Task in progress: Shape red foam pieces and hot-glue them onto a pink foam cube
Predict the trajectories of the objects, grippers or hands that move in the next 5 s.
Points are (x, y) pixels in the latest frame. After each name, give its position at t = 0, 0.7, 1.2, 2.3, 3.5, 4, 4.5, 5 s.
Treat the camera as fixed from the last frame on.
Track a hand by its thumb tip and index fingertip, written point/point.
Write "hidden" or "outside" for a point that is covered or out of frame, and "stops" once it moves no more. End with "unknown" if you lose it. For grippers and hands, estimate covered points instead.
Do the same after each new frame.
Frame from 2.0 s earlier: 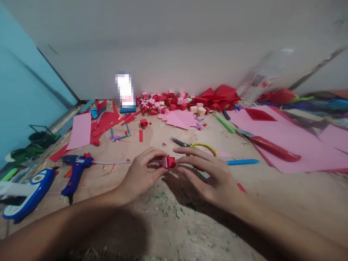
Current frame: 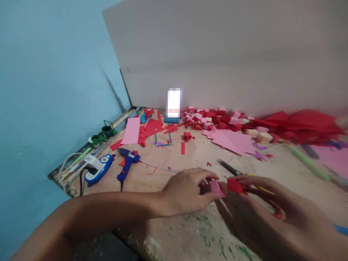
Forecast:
pink foam cube: (216, 189) (217, 198) stops
small folded red foam piece: (235, 186) (221, 182) (218, 182) stops
long wide red foam strip: (116, 145) (116, 145) hidden (146, 115) (195, 212) (202, 243) (201, 238) (203, 236)
narrow pink foam sheet: (132, 130) (132, 130) (132, 130) (122, 136) (125, 135) stops
left hand: (224, 194)/(220, 178) (215, 157)/(216, 156) (155, 123)/(153, 118) (145, 101)/(144, 107) (155, 188)/(153, 169) (159, 214)/(163, 197) (169, 255)/(183, 260) outside/(205, 251)
right hand: (235, 189)/(231, 182) (231, 189)/(223, 179) (232, 192)/(222, 183) (241, 190)/(227, 183) (220, 229)/(222, 236) (262, 249)/(248, 234) outside (273, 204)/(257, 193)

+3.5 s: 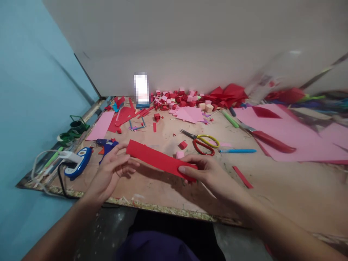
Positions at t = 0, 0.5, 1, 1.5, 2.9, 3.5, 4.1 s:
long wide red foam strip: (161, 160) (171, 181) (171, 180) (172, 178) (170, 179) stops
red-handled utility knife: (269, 140) (269, 140) (269, 140) (269, 140) (196, 158) (194, 160) (211, 163)
left hand: (134, 156)/(131, 146) (143, 177)/(144, 165) (152, 195)/(161, 196) (170, 200)/(174, 186) (169, 172)/(168, 149) (170, 175)/(173, 149) (170, 175)/(173, 149)
right hand: (176, 165)/(178, 169) (201, 170)/(197, 167) (256, 178)/(252, 173) (210, 147)/(204, 144) (195, 156)/(193, 160) (189, 158)/(185, 162) (212, 161)/(207, 163)

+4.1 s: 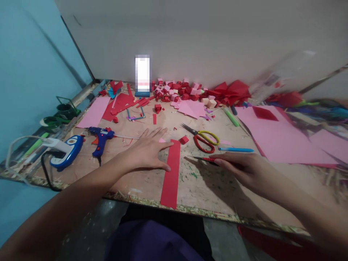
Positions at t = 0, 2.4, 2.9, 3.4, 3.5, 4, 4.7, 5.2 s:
long wide red foam strip: (171, 174) (171, 174) (171, 174) (168, 181) (168, 178) (178, 165) (183, 157) (182, 156)
red-handled utility knife: (216, 161) (259, 147) stops
right hand: (217, 160)/(210, 160) (125, 108)/(121, 104) (115, 123)/(112, 122) (173, 177)/(162, 172) (173, 174)/(164, 170) (183, 166)/(178, 165) (189, 156)/(183, 153) (189, 158)/(184, 151)

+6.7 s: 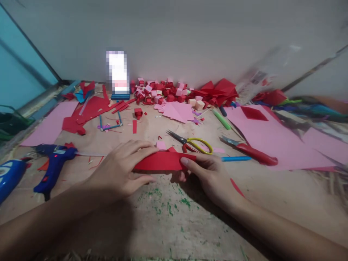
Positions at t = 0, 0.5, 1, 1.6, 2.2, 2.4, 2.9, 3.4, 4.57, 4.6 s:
long wide red foam strip: (163, 162) (163, 160) (163, 158) (166, 153) (167, 157) (166, 155) (162, 160) (165, 160) (164, 156) (164, 156)
left hand: (155, 171)/(158, 149) (153, 169)/(156, 153) (150, 164)/(153, 152) (153, 161)/(149, 158) (153, 172)/(152, 158) (151, 166)/(151, 157) (152, 172)/(151, 159) (150, 169)/(151, 160) (152, 155)/(150, 162) (152, 155)/(151, 161)
right hand: (180, 156)/(178, 172) (179, 155)/(178, 171) (179, 155)/(178, 168) (181, 157)/(176, 144) (181, 158)/(178, 146) (181, 159)/(179, 144) (181, 156)/(178, 150) (181, 156)/(176, 148) (183, 157)/(180, 156) (183, 157)/(181, 157)

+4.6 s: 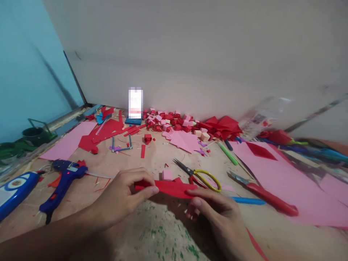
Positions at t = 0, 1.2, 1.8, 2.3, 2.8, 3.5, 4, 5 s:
long wide red foam strip: (169, 188) (168, 200) (170, 200) (169, 200) (167, 211) (167, 209) (167, 207) (173, 188)
left hand: (158, 186)/(156, 192) (162, 200)/(163, 200) (158, 198)/(161, 200) (156, 194)/(153, 203) (159, 210)/(156, 215) (155, 203)/(154, 209) (158, 206)/(150, 217) (159, 195)/(152, 214)
right hand: (189, 193)/(186, 192) (187, 194)/(183, 204) (180, 200)/(178, 191) (183, 194)/(180, 206) (180, 204)/(178, 220) (177, 204)/(177, 218) (178, 201)/(177, 211) outside/(160, 210)

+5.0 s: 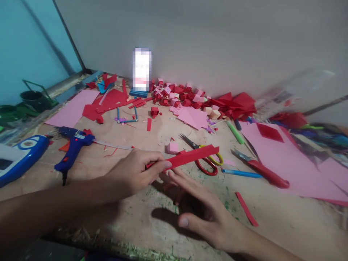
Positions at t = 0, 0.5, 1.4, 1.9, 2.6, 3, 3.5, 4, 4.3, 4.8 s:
long wide red foam strip: (183, 158) (184, 161) (179, 160) (179, 168) (178, 212) (167, 176) (171, 153) (173, 159) (173, 163) (174, 166)
left hand: (170, 163)/(161, 178) (171, 166)/(158, 182) (169, 166)/(155, 180) (172, 177)/(156, 189) (170, 172)/(162, 180) (157, 145)/(149, 154) (150, 132)/(146, 140) (157, 142)/(153, 151) (164, 162)/(165, 150) (160, 158)/(166, 158)
right hand: (177, 220)/(172, 175) (183, 213)/(176, 167) (216, 166)/(209, 144) (203, 183)/(191, 157) (189, 207)/(168, 210) (197, 204)/(174, 205) (204, 170)/(202, 161) (189, 171)/(187, 161) (193, 166)/(189, 161) (188, 171)/(187, 162)

